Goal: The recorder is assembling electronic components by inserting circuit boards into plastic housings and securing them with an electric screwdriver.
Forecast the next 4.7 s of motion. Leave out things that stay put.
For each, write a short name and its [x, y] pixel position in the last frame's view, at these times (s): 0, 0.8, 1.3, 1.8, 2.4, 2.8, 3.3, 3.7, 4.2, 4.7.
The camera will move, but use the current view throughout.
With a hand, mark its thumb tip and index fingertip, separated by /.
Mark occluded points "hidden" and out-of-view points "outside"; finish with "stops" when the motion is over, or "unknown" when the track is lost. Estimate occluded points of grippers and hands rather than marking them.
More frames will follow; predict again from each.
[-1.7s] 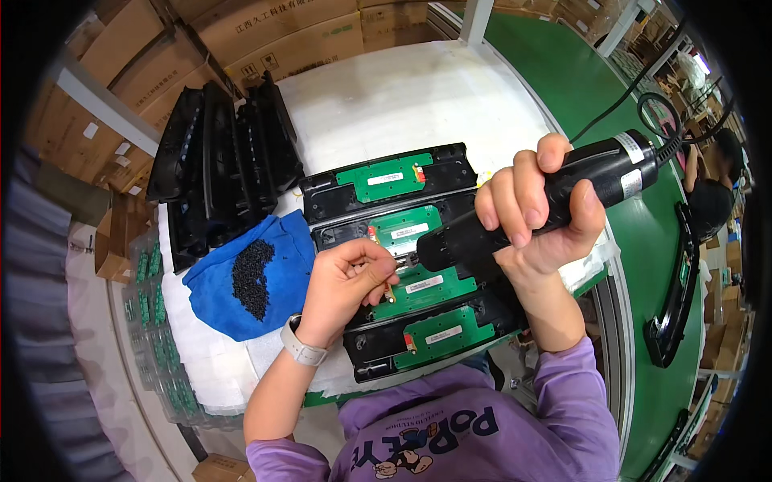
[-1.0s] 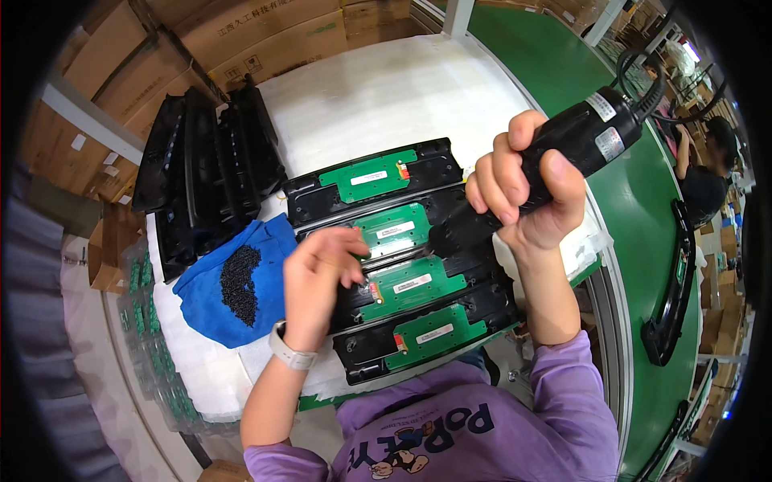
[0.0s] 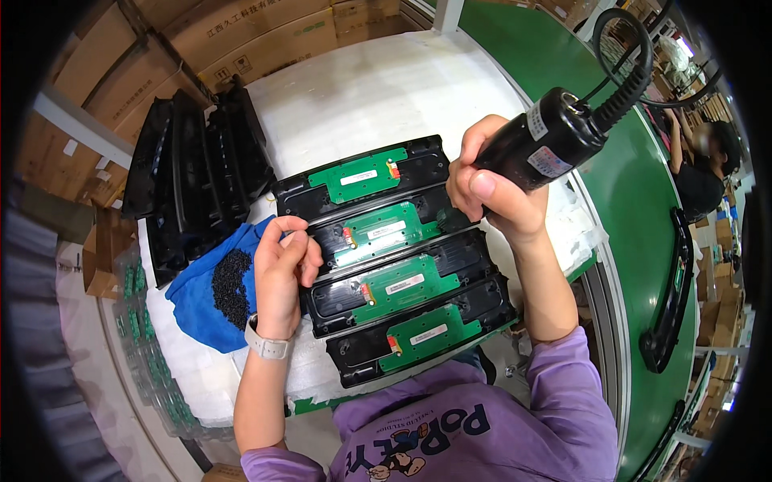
black electric screwdriver: [521, 157] [537, 196] [524, 208] [534, 180] [488, 204] [524, 230] [511, 231] [534, 212] [510, 198] [473, 219]
left hand: [300, 227]/[309, 226] [351, 251]/[358, 256] [380, 276]/[381, 274] [347, 252]/[350, 242] [351, 259]/[355, 235] [342, 245]/[372, 238] [364, 265]/[390, 254] [387, 285]/[392, 280] [380, 274]/[378, 255] [356, 246]/[381, 249]
right hand: [468, 181]/[474, 162] [590, 189]/[540, 148] [586, 192]/[529, 153] [487, 215]/[474, 184] [417, 266]/[421, 234] [509, 283]/[479, 226] [575, 246]/[514, 197] [597, 208]/[545, 168] [523, 190]/[483, 162] [394, 265]/[405, 228]

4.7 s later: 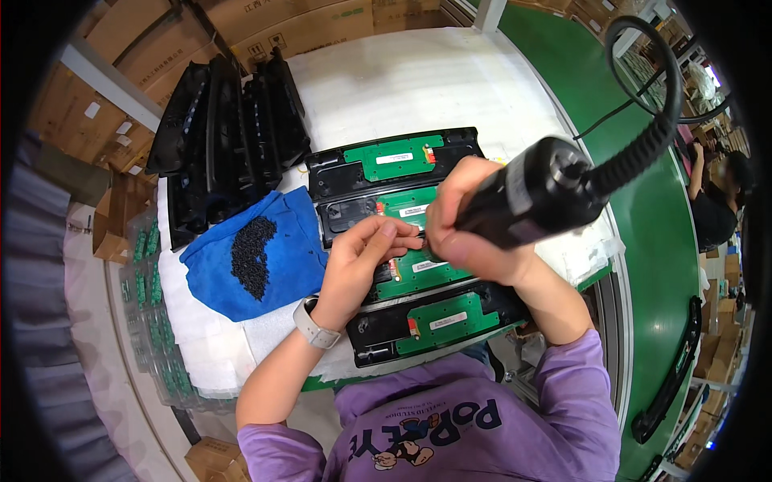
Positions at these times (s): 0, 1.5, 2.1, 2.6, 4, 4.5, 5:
black electric screwdriver: [516, 202] [559, 195] [531, 181] [533, 171] [397, 203] [436, 191] [533, 182]
left hand: [389, 223]/[411, 230] [403, 249]/[407, 251] [406, 265]/[399, 262] [396, 248]/[394, 248] [243, 243]/[248, 244] [321, 216]/[336, 222] [372, 246]/[386, 248]
right hand: [436, 239]/[450, 204] [610, 183]/[567, 148] [562, 147]/[523, 129] [583, 126]/[546, 107] [329, 247]/[338, 219] [357, 257]/[356, 203] [584, 184]/[534, 135]

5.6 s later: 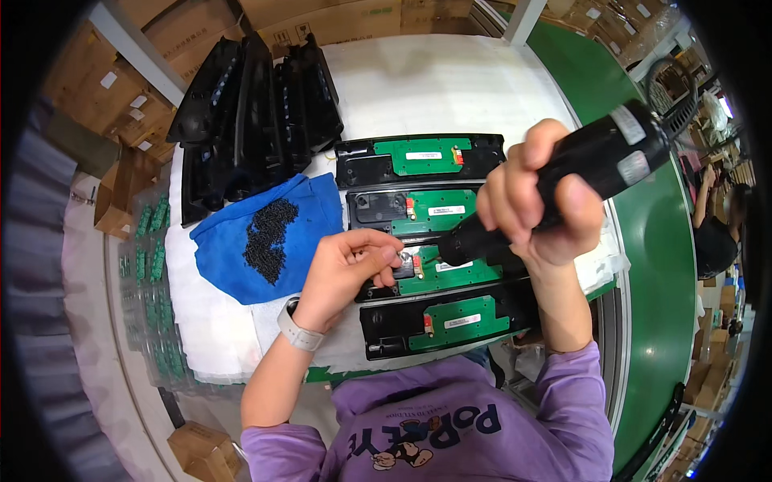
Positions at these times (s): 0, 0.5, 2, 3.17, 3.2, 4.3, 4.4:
black electric screwdriver: [561, 181] [518, 199] [546, 189] [539, 200] [539, 201] [530, 279] [532, 277]
left hand: [394, 251]/[403, 248] [384, 239]/[398, 237] [390, 247]/[397, 238] [397, 269]/[400, 257] [399, 271]/[401, 260] [384, 238]/[398, 243] [383, 237]/[398, 246]
right hand: [568, 188]/[535, 157] [436, 245]/[452, 208] [546, 218]/[507, 168] [604, 176]/[555, 148] [604, 178]/[555, 150] [459, 319]/[479, 280] [457, 318]/[473, 284]

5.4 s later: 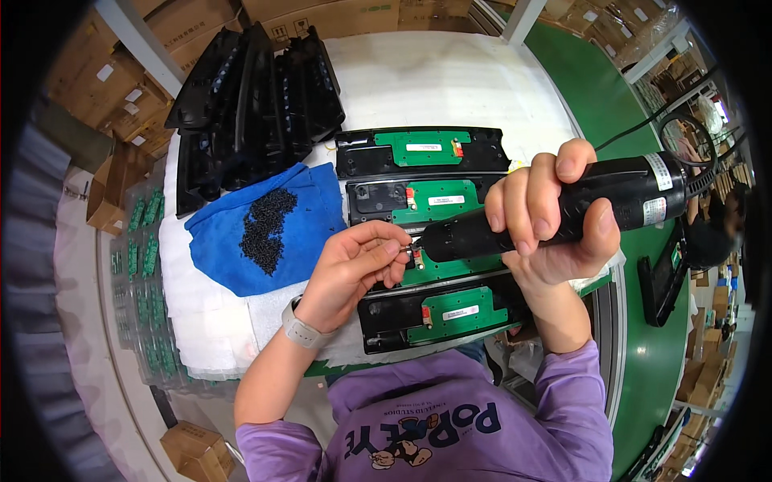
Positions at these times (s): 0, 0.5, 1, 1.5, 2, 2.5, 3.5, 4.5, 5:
black electric screwdriver: [557, 210] [568, 222] [548, 279] [542, 299] [561, 234] [559, 229] [584, 227] [590, 231] [563, 230]
left hand: [394, 245]/[406, 239] [381, 233]/[397, 225] [389, 233]/[402, 243] [403, 246]/[406, 246] [412, 261]/[412, 262] [409, 260]/[408, 257] [378, 231]/[390, 233] [395, 248]/[404, 242] [409, 276]/[416, 264]
right hand: [616, 212]/[571, 163] [607, 242]/[561, 190] [499, 335]/[504, 277] [476, 338]/[489, 293] [637, 239]/[598, 187] [627, 224]/[587, 180] [563, 242]/[546, 198] [602, 248]/[570, 200] [619, 219]/[582, 182]

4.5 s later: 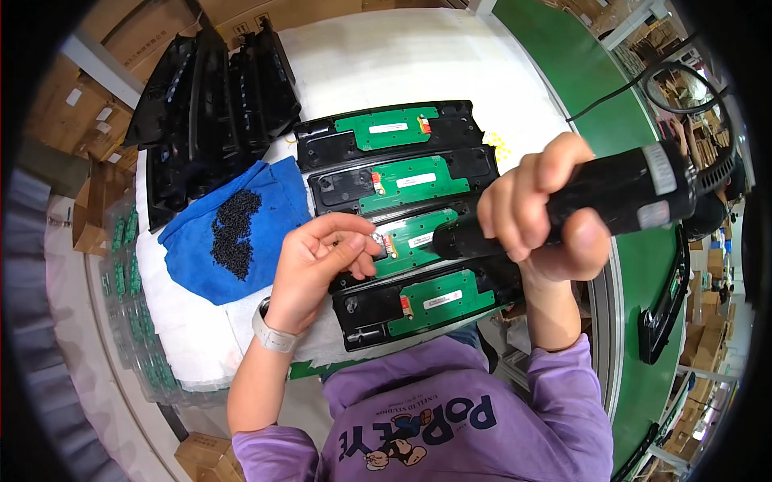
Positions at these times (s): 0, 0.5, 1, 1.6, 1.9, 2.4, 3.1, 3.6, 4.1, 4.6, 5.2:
black electric screwdriver: [573, 205] [541, 205] [521, 236] [476, 280] [452, 302] [517, 245] [536, 206] [590, 255] [570, 278] [574, 257] [563, 271]
left hand: [363, 238]/[372, 231] [380, 266]/[387, 253] [342, 223]/[356, 215] [326, 210]/[343, 213] [345, 223]/[350, 219] [353, 227]/[353, 232] [376, 267]/[376, 262] [343, 221]/[359, 221] [349, 224]/[358, 233] [364, 233]/[367, 245] [373, 246]/[375, 235]
right hand: [590, 224]/[547, 170] [607, 189]/[559, 148] [503, 268]/[470, 210] [394, 330]/[400, 266] [366, 327]/[379, 297] [481, 300]/[460, 229] [606, 178]/[555, 140] [572, 280]/[559, 224] [520, 320]/[528, 263] [547, 287]/[545, 232] [514, 306]/[521, 244]

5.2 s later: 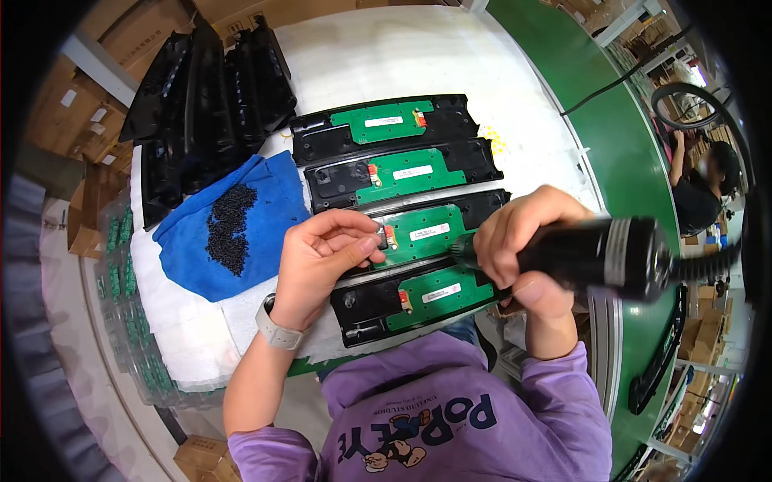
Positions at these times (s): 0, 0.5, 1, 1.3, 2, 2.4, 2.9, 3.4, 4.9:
black electric screwdriver: [567, 255] [557, 217] [555, 206] [595, 206] [607, 216] [594, 233] [657, 236] [639, 237] [623, 230]
black housing with green circuit board: [384, 125] [384, 125] [384, 125] [384, 125] [384, 125] [384, 125] [384, 125] [383, 120] [391, 78]
black housing with green circuit board: [403, 174] [403, 174] [403, 174] [403, 174] [403, 174] [403, 174] [403, 174] [399, 148] hidden
black housing with green circuit board: [420, 234] [420, 234] [420, 234] [425, 233] [422, 234] [422, 234] [426, 205] [393, 189] [388, 114]
left hand: [372, 237]/[374, 227] [384, 261]/[391, 245] [394, 273]/[396, 255] [402, 282]/[397, 233] [392, 276]/[394, 243] [395, 276]/[393, 244] [391, 224]/[380, 205] [328, 133]/[316, 128] [388, 118]/[371, 78]
right hand: [519, 291]/[523, 230] [637, 229]/[591, 166] [606, 184]/[572, 152] [619, 208]/[587, 168] [580, 223]/[571, 187] [545, 249]/[551, 217] [690, 257]/[674, 228] [655, 254]/[637, 224] [641, 234]/[620, 208]

